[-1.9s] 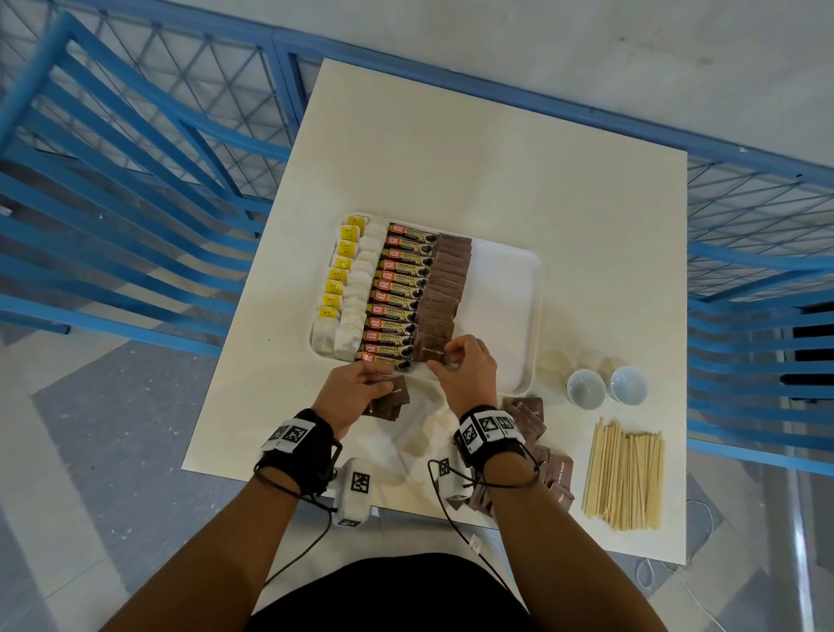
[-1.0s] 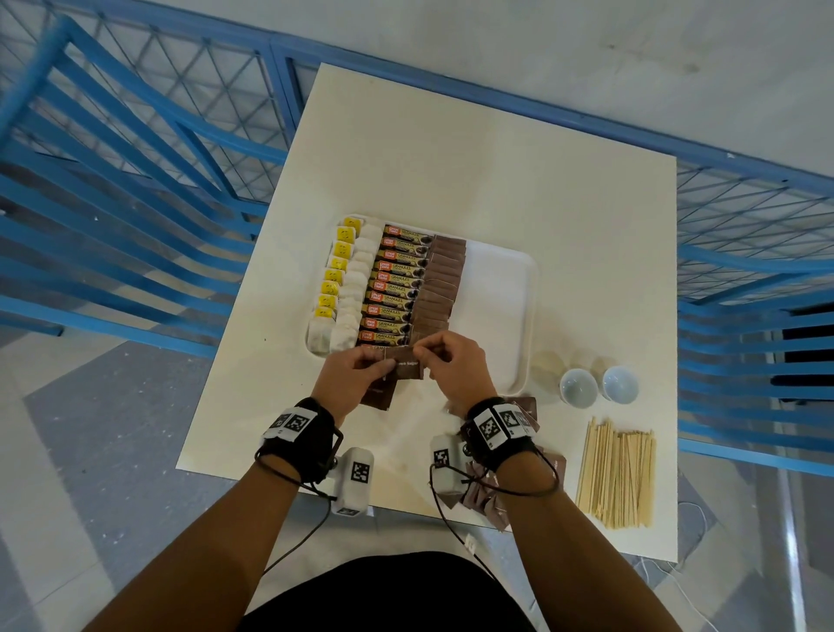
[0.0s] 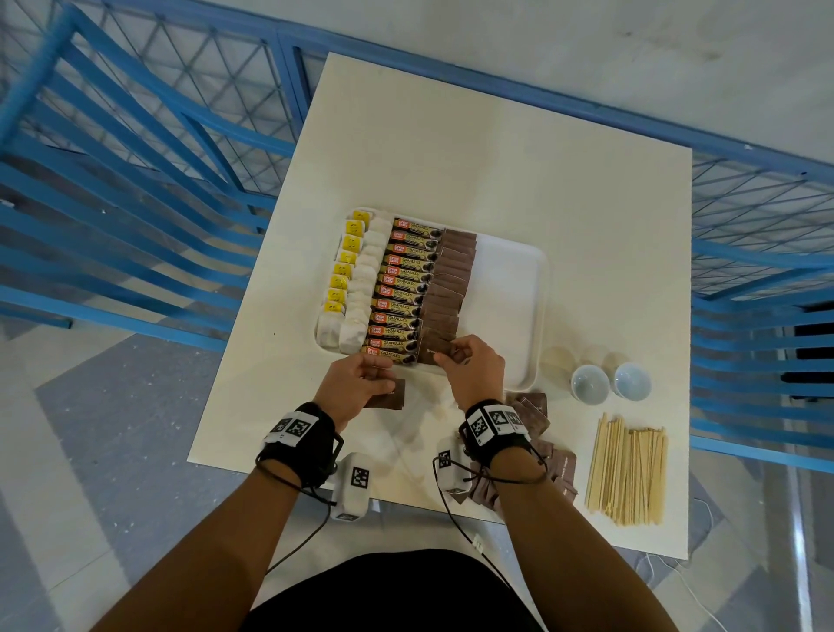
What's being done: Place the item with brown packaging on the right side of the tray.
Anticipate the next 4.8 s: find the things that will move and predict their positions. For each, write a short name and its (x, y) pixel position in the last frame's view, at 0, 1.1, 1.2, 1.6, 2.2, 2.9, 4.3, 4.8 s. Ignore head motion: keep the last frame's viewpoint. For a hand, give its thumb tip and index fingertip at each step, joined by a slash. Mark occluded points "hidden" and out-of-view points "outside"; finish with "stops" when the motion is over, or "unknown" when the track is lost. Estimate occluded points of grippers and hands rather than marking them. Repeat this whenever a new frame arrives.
brown sugar packet: (388, 394) (401, 382) (405, 376) (418, 371) (440, 355) stops
left hand: (390, 389)/(388, 368) (399, 370)/(396, 351) (399, 366)/(398, 356) (408, 372)/(405, 370) (397, 376)/(396, 375) (388, 370)/(389, 373) (497, 455)/(495, 420) (487, 434)/(494, 416)
right hand: (435, 354)/(447, 349) (411, 367)/(416, 368) (416, 362)/(420, 363) (420, 361)/(431, 364) (450, 353)/(452, 354) (435, 357)/(453, 351) (524, 460)/(542, 430) (530, 438)/(536, 424)

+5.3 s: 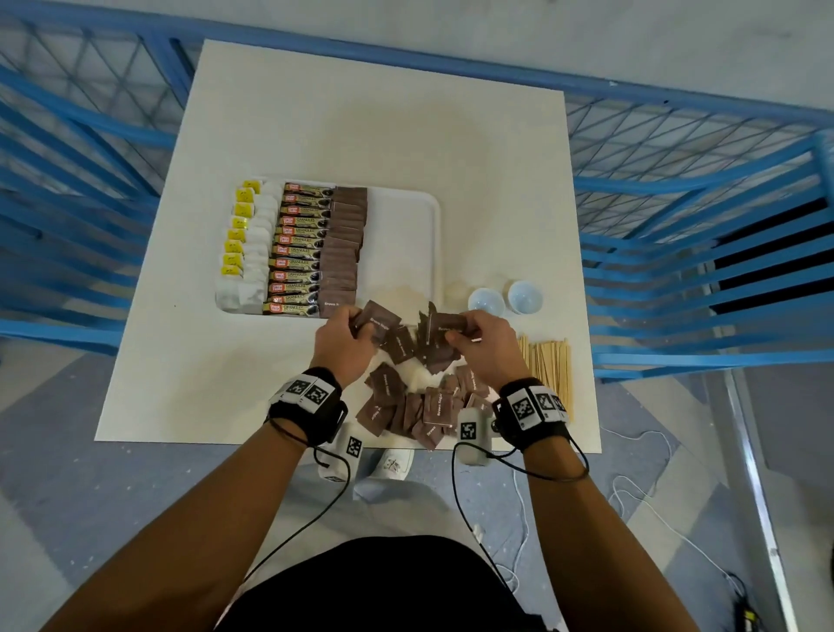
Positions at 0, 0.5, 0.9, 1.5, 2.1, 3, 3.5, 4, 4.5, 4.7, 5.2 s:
handful of brown packets: (412, 334) (398, 327) (359, 304) (325, 283) (347, 261) (322, 264) (323, 262) (331, 243) (328, 251) stops
brown sugar packet: hidden hidden hidden (328, 263) (359, 225) (381, 188) (380, 188) (371, 169) stops
brown sugar packet: hidden hidden hidden hidden hidden hidden hidden hidden (317, 217) (336, 218) (354, 204)
left hand: (369, 324)/(366, 318) (370, 328)/(389, 315) (360, 304)/(366, 285) (328, 248)/(342, 260) (353, 251)/(356, 246) (321, 262)/(329, 247) (323, 261)/(330, 244) (333, 238)/(334, 233) (341, 240)/(338, 238) (329, 232)/(331, 237) (328, 234)/(331, 236)
right hand: (452, 334)/(453, 323) (423, 322)/(423, 315) (368, 292)/(377, 290) (354, 260)/(354, 260) (373, 240)/(380, 239) (395, 199)/(398, 199) (394, 196)/(398, 197) (350, 214)/(351, 217) (344, 225)/(348, 226) (353, 225)/(349, 223) (359, 219)/(363, 220)

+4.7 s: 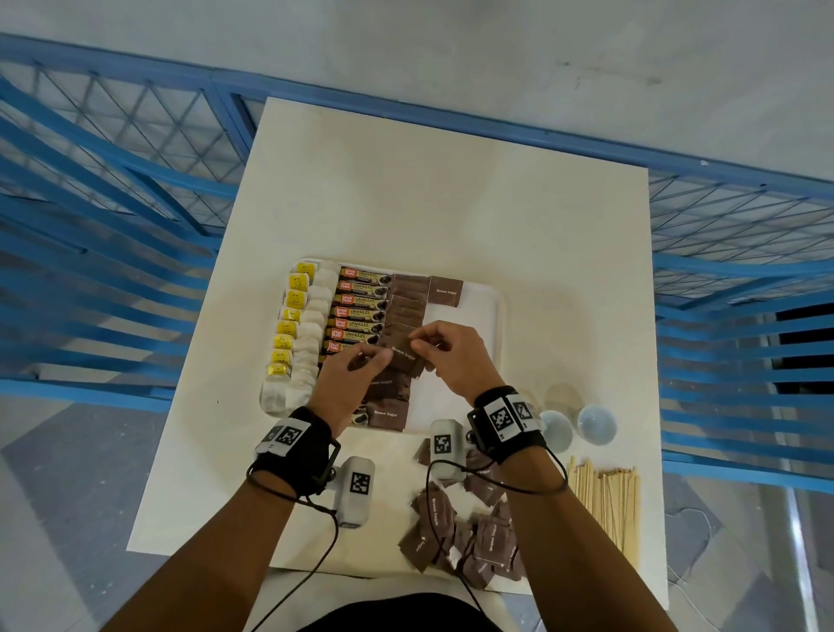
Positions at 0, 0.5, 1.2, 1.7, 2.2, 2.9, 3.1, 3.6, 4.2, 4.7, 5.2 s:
handful of brown packets: (384, 379) (380, 373) (368, 380) (367, 383) (370, 381) (379, 367) (375, 370) (371, 371) (367, 375) (368, 374) (380, 363)
brown sugar packet: (404, 353) (422, 328) (442, 292) (443, 293) (443, 295) (441, 293) (441, 293) (441, 293) hidden hidden hidden
brown sugar packet: hidden hidden hidden hidden hidden (379, 347) (394, 343) (433, 307) (444, 301) stops
left hand: (390, 352)/(391, 354) (389, 353)/(391, 352) (375, 363)/(377, 362) (375, 363)/(376, 362) (374, 372)/(379, 359) (387, 355)/(383, 349) (388, 355)/(385, 352) (377, 359)/(380, 354) (369, 368)/(375, 358) (370, 369)/(377, 356) (383, 360)/(384, 351)
right hand: (416, 341)/(412, 340) (421, 330)/(425, 329) (445, 299)/(454, 290) (444, 300)/(454, 280) (445, 312)/(465, 295) (396, 343)/(398, 343) (402, 337)/(404, 339) (440, 311)/(446, 315) (448, 303)/(458, 303) (444, 303)/(460, 300) (401, 337)/(402, 341)

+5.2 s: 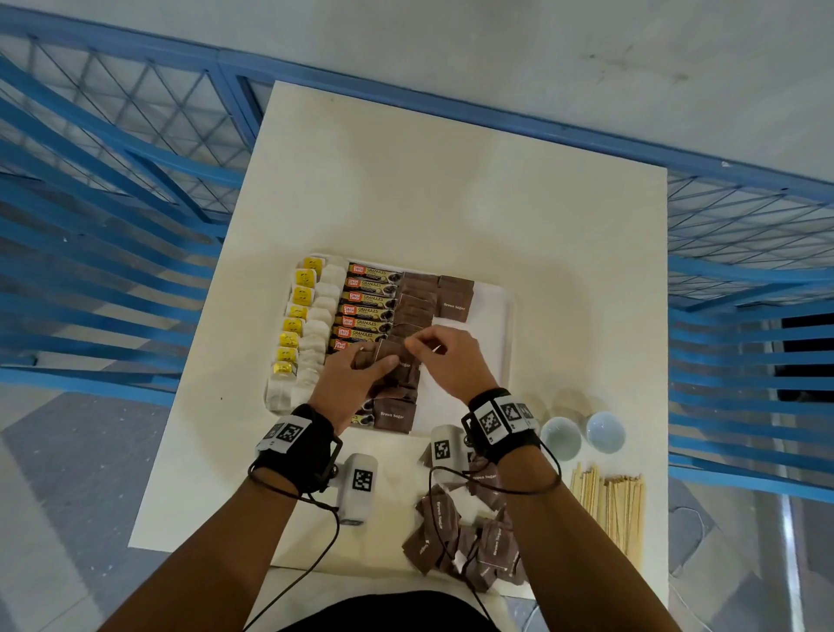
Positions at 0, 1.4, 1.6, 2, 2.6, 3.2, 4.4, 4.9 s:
brown sugar packet: hidden (402, 349) (412, 341) (456, 311) stops
left hand: (393, 363)/(393, 353) (386, 345)/(384, 351) (394, 342)/(390, 349) (380, 371)/(385, 357) (386, 366)/(389, 352) (392, 352)/(397, 348) (385, 347)/(387, 350) (384, 344)/(388, 348)
right hand: (410, 340)/(412, 343) (415, 360)/(415, 349) (418, 346)/(424, 341) (464, 315)/(469, 314) (458, 313)/(475, 303) (407, 354)/(407, 358) (408, 371)/(409, 367) (407, 361)/(414, 362)

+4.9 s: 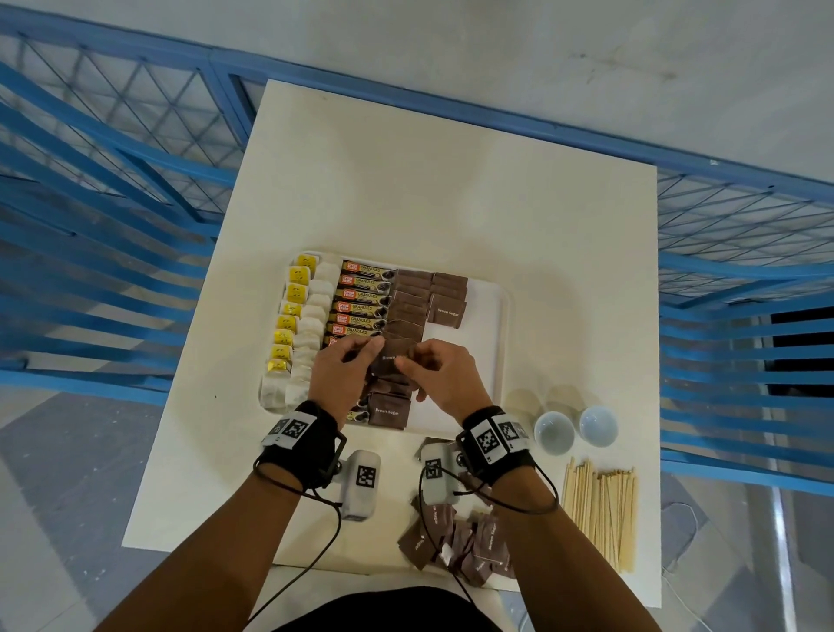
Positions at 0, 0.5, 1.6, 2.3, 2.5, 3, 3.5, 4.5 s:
brown sugar packet: (395, 357) (447, 318) (445, 318) (445, 318) (445, 318) (445, 318) (445, 318) hidden
brown sugar packet: hidden hidden (391, 370) (401, 361) (400, 360) (404, 357) (429, 338) (444, 329)
left hand: (378, 341)/(382, 344) (370, 384)/(378, 357) (400, 376)/(397, 372) (392, 371)/(391, 365) (397, 375)/(397, 370) (380, 356)/(389, 354) (394, 367)/(392, 352) (379, 375)/(387, 368)
right hand: (401, 357)/(408, 358) (456, 320)/(460, 324) (399, 355)/(399, 356) (400, 362)/(404, 358) (402, 356)/(406, 357) (420, 350)/(418, 361) (444, 337)/(441, 338) (458, 327)/(466, 328)

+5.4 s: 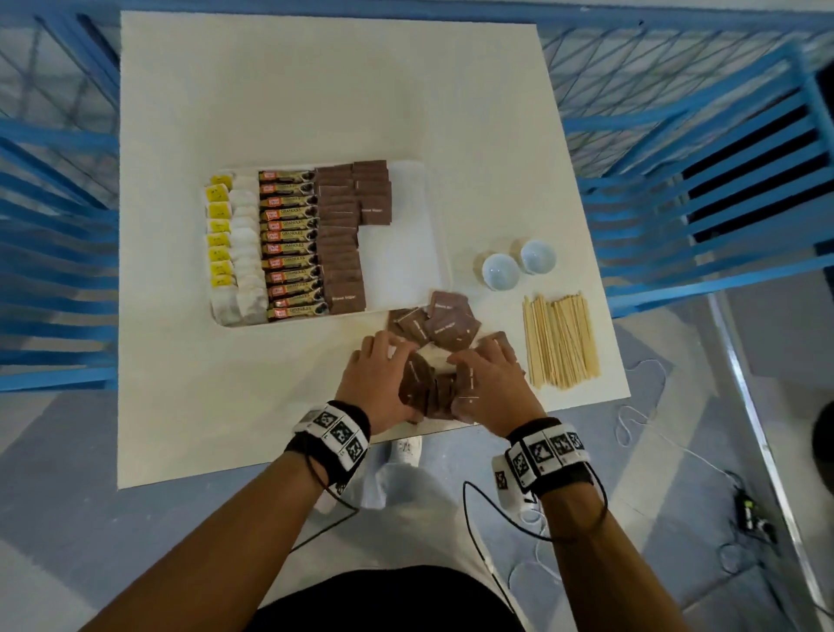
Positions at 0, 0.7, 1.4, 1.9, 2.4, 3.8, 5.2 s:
handful of brown packets: (433, 388) (414, 368) (401, 359) (388, 291) (335, 269) (319, 258) (321, 258)
brown sugar packet: hidden hidden hidden hidden (359, 252) (378, 208) (370, 204)
left hand: (421, 414)/(413, 349) (381, 384)/(364, 354) (376, 360)/(363, 355) (381, 310)/(370, 287) (343, 257)/(339, 249) (321, 257)/(331, 237) (325, 249)/(326, 239)
right hand: (456, 402)/(454, 361) (433, 359)/(424, 343) (425, 357)/(422, 344) (403, 293)/(411, 288) (345, 273)/(366, 262) (382, 212)/(389, 210) (340, 237)/(342, 238)

